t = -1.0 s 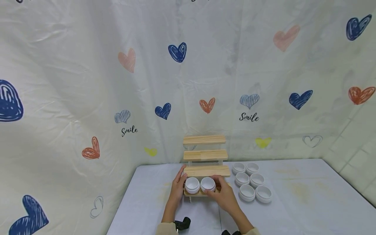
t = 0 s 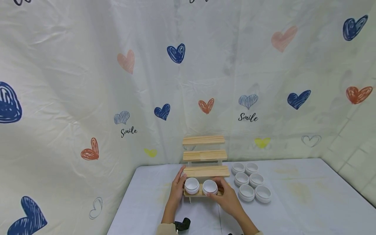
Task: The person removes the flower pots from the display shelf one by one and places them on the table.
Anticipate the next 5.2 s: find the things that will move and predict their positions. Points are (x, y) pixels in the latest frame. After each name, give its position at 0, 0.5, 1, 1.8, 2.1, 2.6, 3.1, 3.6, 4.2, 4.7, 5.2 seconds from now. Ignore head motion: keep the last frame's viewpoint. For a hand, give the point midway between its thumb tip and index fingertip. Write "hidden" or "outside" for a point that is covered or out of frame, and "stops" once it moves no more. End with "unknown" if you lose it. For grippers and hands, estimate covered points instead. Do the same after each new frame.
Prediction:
small white flower pot: (210, 188) (211, 188) (213, 188) (220, 190) (226, 192) (232, 196) (240, 201) (244, 208) (250, 209) stops
right hand: (214, 188) (215, 188) (217, 187) (225, 189) (230, 191) (236, 195) (244, 201) (250, 208) (255, 209) (256, 209) (258, 208)

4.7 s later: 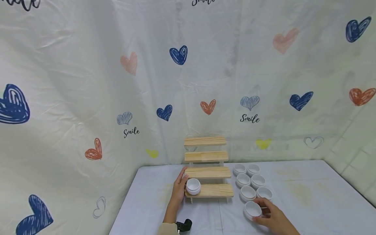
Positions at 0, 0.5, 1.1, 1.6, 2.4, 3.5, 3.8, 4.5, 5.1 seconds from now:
right hand: (258, 210) (259, 210) (260, 209) (260, 209) (260, 208) (233, 193) (221, 190) (207, 185) (202, 186)

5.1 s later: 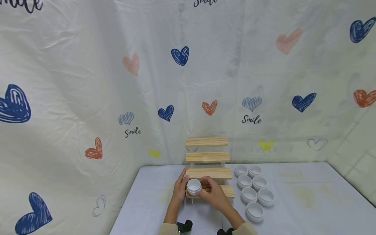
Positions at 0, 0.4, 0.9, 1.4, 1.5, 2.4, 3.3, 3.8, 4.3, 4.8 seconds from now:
small white flower pot: (194, 187) (194, 187) (194, 187) (194, 188) (194, 187) (197, 189) (199, 190) (200, 191) (203, 192) (205, 193)
right hand: (202, 187) (200, 187) (200, 187) (200, 188) (200, 188) (201, 189) (203, 189) (204, 191) (206, 191) (209, 192)

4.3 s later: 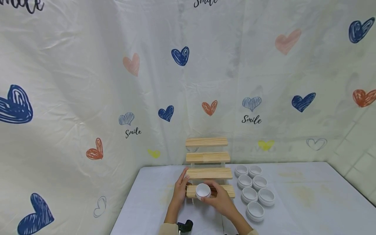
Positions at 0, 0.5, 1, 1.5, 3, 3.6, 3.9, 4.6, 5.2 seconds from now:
small white flower pot: (203, 192) (206, 192) (212, 193) (216, 195) (245, 201) (257, 204) (260, 204) (271, 205) (276, 208)
right hand: (207, 191) (209, 192) (215, 193) (221, 195) (250, 202) (261, 203) (265, 204) (276, 205) (280, 207)

